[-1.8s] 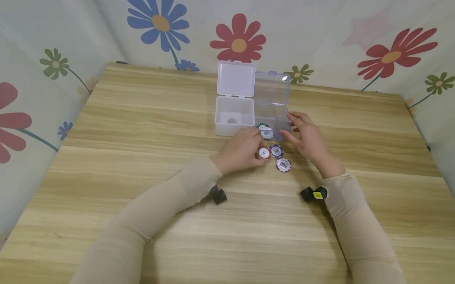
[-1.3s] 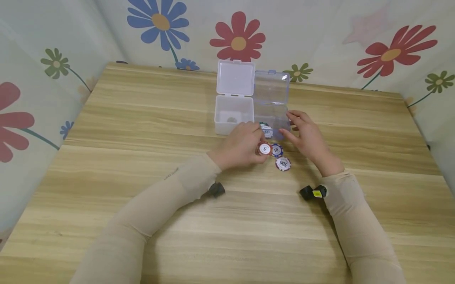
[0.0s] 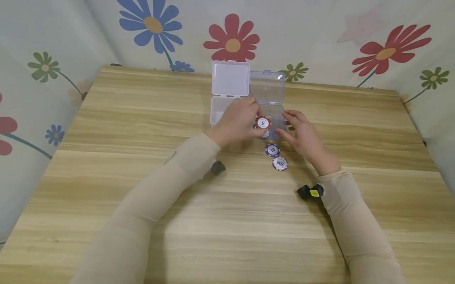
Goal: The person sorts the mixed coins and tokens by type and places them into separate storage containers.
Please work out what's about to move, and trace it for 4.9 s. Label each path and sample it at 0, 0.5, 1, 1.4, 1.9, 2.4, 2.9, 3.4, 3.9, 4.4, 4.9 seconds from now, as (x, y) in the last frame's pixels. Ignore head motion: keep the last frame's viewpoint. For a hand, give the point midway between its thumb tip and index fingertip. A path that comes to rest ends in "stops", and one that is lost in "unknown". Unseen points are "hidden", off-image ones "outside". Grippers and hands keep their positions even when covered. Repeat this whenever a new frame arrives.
left hand: (256, 124) (259, 119) (263, 121) (264, 123) (265, 122) (266, 119) (272, 118) (275, 139) (278, 152) (278, 164) (277, 163)

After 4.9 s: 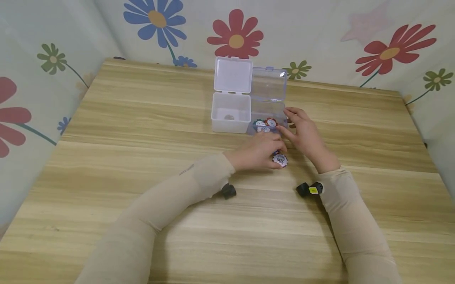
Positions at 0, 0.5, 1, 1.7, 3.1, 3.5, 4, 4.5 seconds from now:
purple and white 500 poker chip: (279, 159) (280, 160) (280, 160) (280, 161) (277, 148) (276, 139) (274, 129) (269, 115)
left hand: (277, 160) (276, 160) (275, 160) (275, 161) (272, 148) (270, 140) (269, 130) (264, 117)

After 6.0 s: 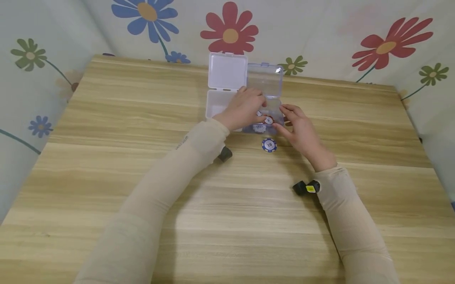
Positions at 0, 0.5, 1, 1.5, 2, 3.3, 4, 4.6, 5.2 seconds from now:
left hand: (260, 114) (261, 115) (263, 123) (263, 133) (264, 141) (263, 147) (263, 148) (265, 152) (267, 150)

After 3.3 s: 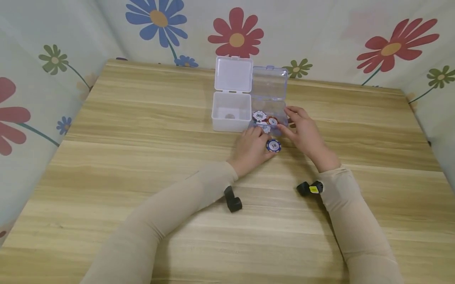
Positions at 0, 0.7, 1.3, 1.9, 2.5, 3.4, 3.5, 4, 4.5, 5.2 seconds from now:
blue and white poker chip: (274, 145) (273, 147) (275, 150) (277, 148) (274, 137) (271, 110) (271, 110) (271, 113) (265, 117) (265, 117)
left hand: (267, 147) (266, 148) (269, 152) (271, 150) (267, 138) (265, 111) stops

